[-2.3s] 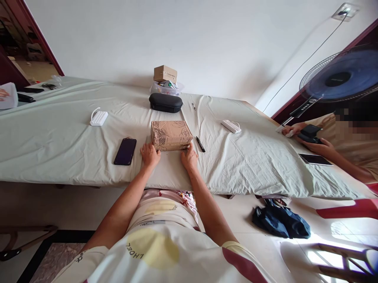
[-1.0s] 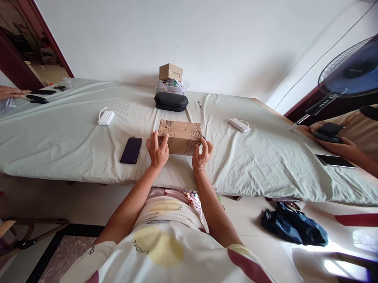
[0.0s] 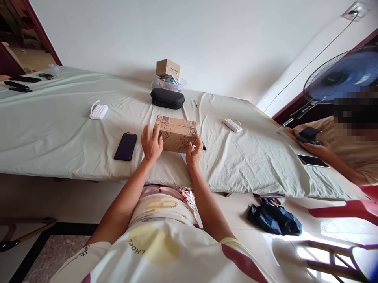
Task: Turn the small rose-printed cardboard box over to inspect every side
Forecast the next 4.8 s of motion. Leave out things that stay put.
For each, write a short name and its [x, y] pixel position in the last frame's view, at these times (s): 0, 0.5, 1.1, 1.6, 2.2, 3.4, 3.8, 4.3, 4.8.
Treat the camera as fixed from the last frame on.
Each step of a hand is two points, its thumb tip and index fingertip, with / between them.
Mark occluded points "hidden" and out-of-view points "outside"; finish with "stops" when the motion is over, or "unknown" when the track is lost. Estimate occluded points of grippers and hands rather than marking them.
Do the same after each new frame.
left hand: [160, 138]/[158, 127] [156, 145]/[154, 140] [157, 140]/[152, 134] [156, 139]/[152, 131] [171, 148]/[169, 137] [160, 147]/[158, 135] [165, 146]/[159, 133] [163, 143]/[158, 132] [167, 147]/[166, 135]
right hand: [190, 143]/[196, 134] [186, 145]/[190, 140] [189, 144]/[194, 138] [191, 143]/[190, 142] [172, 151]/[169, 142] [181, 150]/[183, 145] [176, 150]/[180, 148] [183, 144]/[188, 138] [183, 145]/[186, 138]

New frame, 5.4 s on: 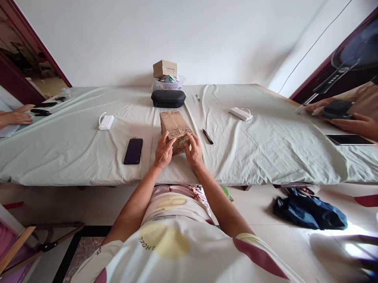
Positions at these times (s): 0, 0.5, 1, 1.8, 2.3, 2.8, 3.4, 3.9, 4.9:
left hand: [170, 146]/[174, 139] [167, 145]/[165, 134] [166, 147]/[164, 137] [162, 143]/[165, 137] [164, 144]/[166, 138] [168, 146]/[172, 138] [167, 144]/[163, 135] [177, 149]/[172, 140] [158, 144]/[157, 135]
right hand: [185, 143]/[185, 133] [186, 144]/[187, 135] [184, 150]/[183, 144] [189, 141]/[194, 133] [186, 142]/[187, 145] [174, 150]/[170, 140] [186, 144]/[183, 139] [178, 150]/[172, 143] [196, 141]/[197, 133]

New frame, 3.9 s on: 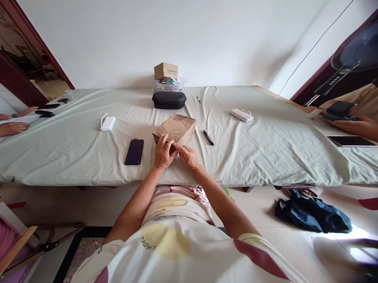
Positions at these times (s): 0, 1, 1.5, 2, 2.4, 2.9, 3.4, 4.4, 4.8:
left hand: [177, 150]/[173, 141] [159, 145]/[158, 136] [160, 150]/[162, 144] [164, 151]/[164, 144] [161, 150]/[162, 145] [159, 143]/[158, 141] [164, 142]/[160, 133] [172, 144]/[170, 130] [164, 146]/[157, 132]
right hand: [179, 151]/[173, 144] [196, 142]/[197, 134] [197, 145]/[202, 133] [193, 147]/[203, 133] [193, 147]/[201, 133] [198, 142]/[206, 132] [197, 142]/[198, 131] [185, 140]/[190, 128] [191, 143]/[199, 129]

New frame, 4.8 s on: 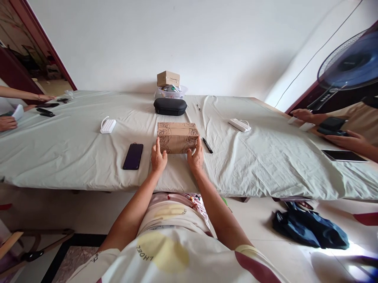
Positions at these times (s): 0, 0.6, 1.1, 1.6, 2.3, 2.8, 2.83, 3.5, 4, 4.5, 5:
rose-printed cardboard box: [178, 138] [177, 138] [175, 138] [175, 139] [175, 138] [172, 139] [172, 139] [176, 146] [175, 142] stops
left hand: [163, 151]/[157, 137] [163, 153]/[155, 138] [163, 153]/[154, 139] [163, 153]/[154, 140] [163, 153]/[154, 140] [160, 151]/[150, 141] [160, 151]/[149, 141] [158, 151]/[152, 143] [160, 150]/[154, 141] [160, 151]/[155, 145] [160, 153]/[155, 145]
right hand: [190, 149]/[198, 136] [188, 153]/[192, 147] [188, 154]/[191, 147] [187, 155]/[190, 149] [188, 155]/[190, 149] [188, 156]/[189, 150] [188, 156]/[189, 150] [198, 150]/[200, 143] [192, 149]/[192, 146] [186, 155]/[190, 147] [188, 156]/[190, 147]

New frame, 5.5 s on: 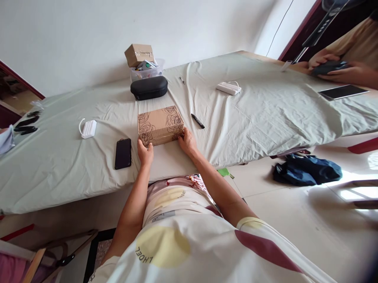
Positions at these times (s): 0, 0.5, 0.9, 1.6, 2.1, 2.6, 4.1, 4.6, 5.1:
left hand: [149, 144]/[142, 137] [150, 143]/[141, 137] [153, 142]/[136, 134] [159, 141]/[149, 132] [157, 140]/[149, 130] [156, 140]/[151, 132] [154, 141]/[149, 132] [158, 144]/[155, 141] [156, 146]/[156, 147]
right hand: [179, 138]/[178, 129] [176, 137]/[179, 130] [171, 136]/[180, 121] [184, 126]/[188, 118] [182, 127]/[180, 135] [183, 129]/[181, 127] [174, 138]/[176, 130] [178, 132]/[179, 123] [172, 142]/[176, 142]

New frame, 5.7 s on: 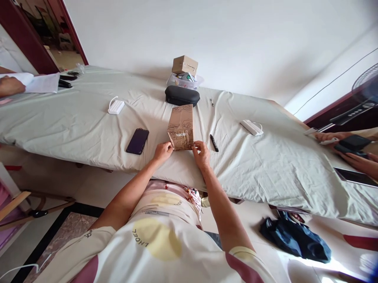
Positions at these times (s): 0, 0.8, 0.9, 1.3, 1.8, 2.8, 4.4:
rose-printed cardboard box: [181, 128] [183, 135] [183, 135] [182, 134] [191, 130] [183, 129] [181, 133]
left hand: [172, 149]/[172, 149] [171, 141]/[166, 130] [173, 142]/[168, 130] [174, 143]/[169, 132] [174, 144]/[170, 139] [173, 148]/[174, 148] [171, 140]/[170, 132]
right hand: [194, 146]/[194, 146] [190, 148]/[195, 139] [188, 149]/[195, 137] [182, 153]/[191, 140] [197, 145]/[201, 134] [195, 149]/[195, 147] unknown

